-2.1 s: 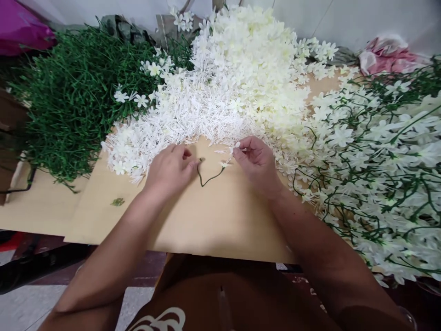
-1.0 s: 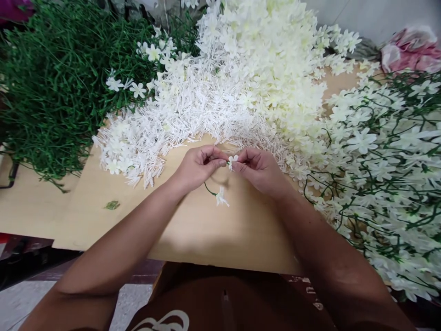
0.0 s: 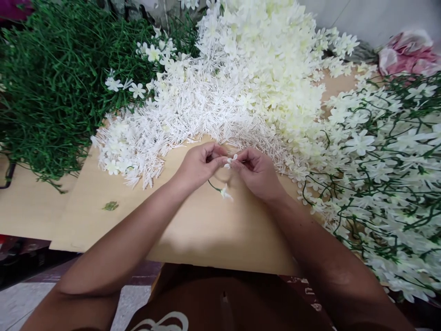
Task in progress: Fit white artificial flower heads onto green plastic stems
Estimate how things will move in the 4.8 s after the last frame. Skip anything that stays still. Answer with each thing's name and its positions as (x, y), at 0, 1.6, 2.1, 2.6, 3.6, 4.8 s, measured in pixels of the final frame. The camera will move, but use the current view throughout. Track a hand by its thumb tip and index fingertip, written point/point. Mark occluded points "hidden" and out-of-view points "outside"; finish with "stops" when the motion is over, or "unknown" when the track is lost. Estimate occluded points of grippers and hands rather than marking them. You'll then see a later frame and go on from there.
white flower head: (138, 90) (138, 90) (138, 90) (160, 106) (215, 144) (212, 163)
left hand: (229, 160)/(225, 161) (216, 147)/(223, 155) (226, 162)/(230, 171) unknown

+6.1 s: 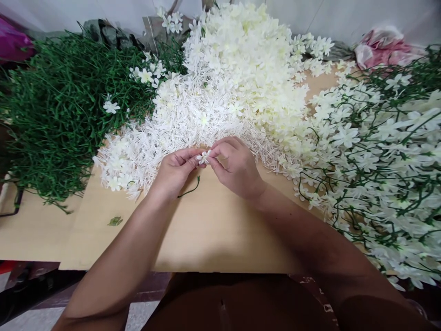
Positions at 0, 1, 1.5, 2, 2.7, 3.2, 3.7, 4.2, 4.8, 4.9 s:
forked green plastic stem: (191, 188) (190, 189) (189, 190) (189, 190) hidden hidden hidden (186, 190) (197, 177) (198, 177)
white flower head: (203, 158) (206, 155) (203, 160) (211, 154) (208, 157) (205, 159) (206, 159) (203, 162) (208, 160) (207, 161)
left hand: (211, 156)/(206, 154) (208, 157)/(201, 154) (211, 160)/(203, 159) (205, 159)/(197, 161) (211, 160)/(204, 164) (202, 161)/(199, 166) (202, 162)/(199, 167) (208, 160)/(197, 165) (201, 181)/(190, 181) (199, 181)/(193, 182)
right hand: (211, 155)/(211, 161) (207, 155)/(210, 161) (205, 159)/(209, 164) (205, 153)/(215, 154) (207, 159)/(213, 159) (202, 161)/(209, 160) (208, 159)/(211, 163) (207, 166)/(203, 153) (205, 164)/(212, 162) (204, 165)/(213, 163)

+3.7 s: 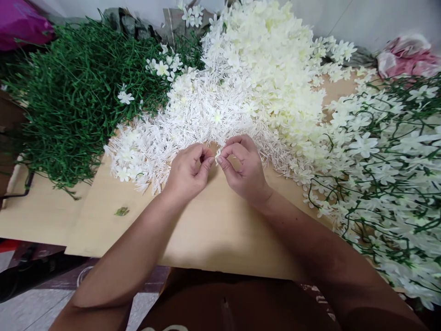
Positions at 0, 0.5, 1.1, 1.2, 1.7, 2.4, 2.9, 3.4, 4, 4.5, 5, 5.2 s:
forked green plastic stem: hidden (197, 186) (205, 174) (206, 174) (195, 144) (208, 174) (210, 184) (208, 186) (212, 189) (214, 187) (211, 189) (212, 189)
white flower head: (218, 157) (216, 159) (221, 158) (219, 159) (223, 157) (225, 153) (223, 154) (219, 160) (220, 167) stops
left hand: (213, 160)/(209, 164) (222, 158)/(208, 162) (209, 179)/(198, 178) (207, 178)/(200, 179) (194, 145)/(193, 141) (216, 149)/(206, 157) (219, 158)/(212, 163) (218, 157)/(209, 166) (216, 163)/(210, 169) (214, 163)/(210, 169) (218, 158)/(211, 167) (217, 158)/(211, 166)
right hand: (220, 157)/(222, 162) (221, 164)/(216, 151) (219, 162)/(224, 161) (218, 163)/(224, 162) (223, 159)/(226, 158) (225, 155)/(231, 154) (221, 156)/(230, 158) (216, 165)/(227, 163) (214, 171)/(226, 168) (213, 171)/(224, 167) (216, 167)/(224, 162) (216, 166)/(224, 163)

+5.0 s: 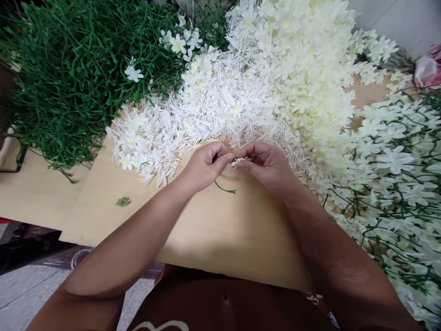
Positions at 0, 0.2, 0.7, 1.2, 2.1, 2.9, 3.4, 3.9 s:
left hand: (232, 155)/(225, 164) (232, 155)/(225, 163) (229, 159)/(223, 166) (234, 162)/(223, 168) (233, 157)/(217, 169) (231, 157)/(219, 170) (229, 162)/(219, 171) (232, 153)/(222, 169)
right hand: (233, 166)/(239, 161) (233, 165)/(239, 161) (226, 170)/(242, 167) (230, 172)/(241, 166) (229, 171)/(238, 166) (228, 170)/(241, 170) (221, 172)/(238, 169) (231, 171)/(235, 164)

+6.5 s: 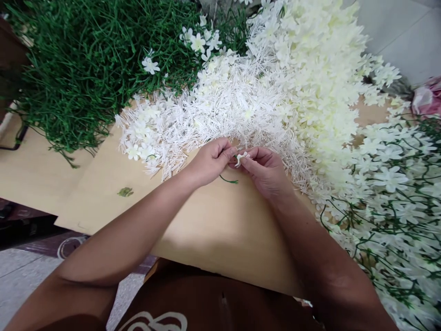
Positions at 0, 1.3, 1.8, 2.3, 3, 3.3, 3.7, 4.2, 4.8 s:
forked green plastic stem: (226, 179) (229, 178) (231, 179) (228, 180) (235, 182) (229, 184) (228, 181) (235, 180) (217, 180)
white flower head: (240, 159) (239, 162) (239, 163) (238, 165) (239, 163) (240, 161) (239, 160) (238, 162) (228, 158)
left hand: (236, 149)/(228, 158) (234, 152)/(230, 159) (235, 153)/(229, 160) (234, 154)/(228, 160) (235, 155)/(229, 160) (238, 152)/(228, 167) (235, 152)/(227, 165) (234, 157)/(227, 167) (225, 151)/(216, 163)
right hand: (241, 159)/(246, 162) (238, 162)/(243, 166) (236, 163)/(239, 166) (238, 163)/(240, 167) (239, 164)/(240, 169) (241, 160)/(240, 162) (238, 159)/(238, 165) (237, 163)/(239, 169) (245, 155)/(239, 150)

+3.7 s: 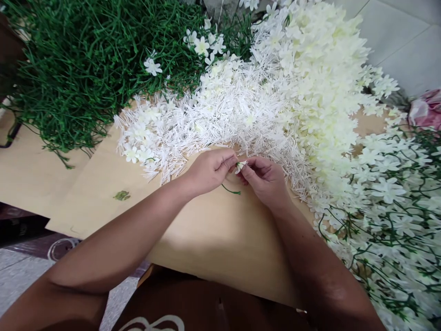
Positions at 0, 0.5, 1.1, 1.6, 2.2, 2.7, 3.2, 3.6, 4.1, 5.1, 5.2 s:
forked green plastic stem: (229, 190) (235, 189) (218, 190) (218, 195) (218, 195) (218, 195) (218, 195) (221, 190) (224, 179) (225, 195) (222, 196)
white flower head: (240, 166) (239, 168) (229, 163) (225, 174) (225, 174) (225, 174) (225, 174) (225, 174) (238, 161) (237, 191) (234, 192)
white flower head: (249, 120) (249, 120) (249, 120) (249, 120) (246, 126) (253, 149) (254, 149) (260, 154) (262, 158) (245, 161) (242, 162)
left hand: (236, 158)/(227, 171) (234, 163)/(227, 172) (226, 157)/(216, 168) (231, 131)/(232, 128) (246, 126)/(245, 124) (250, 147)/(252, 144) (251, 150)/(254, 142) (215, 198)/(222, 188) (225, 160)/(226, 158) (240, 163)/(234, 167) (238, 165)/(232, 170)
right hand: (238, 166)/(238, 171) (238, 170)/(240, 175) (246, 162)/(240, 156) (263, 146)/(260, 144) (278, 143)/(281, 143) (257, 150)/(258, 152) (253, 154)/(257, 155) (256, 156)/(261, 155) (269, 162)/(265, 155) (243, 164)/(249, 162) (238, 169)/(246, 164)

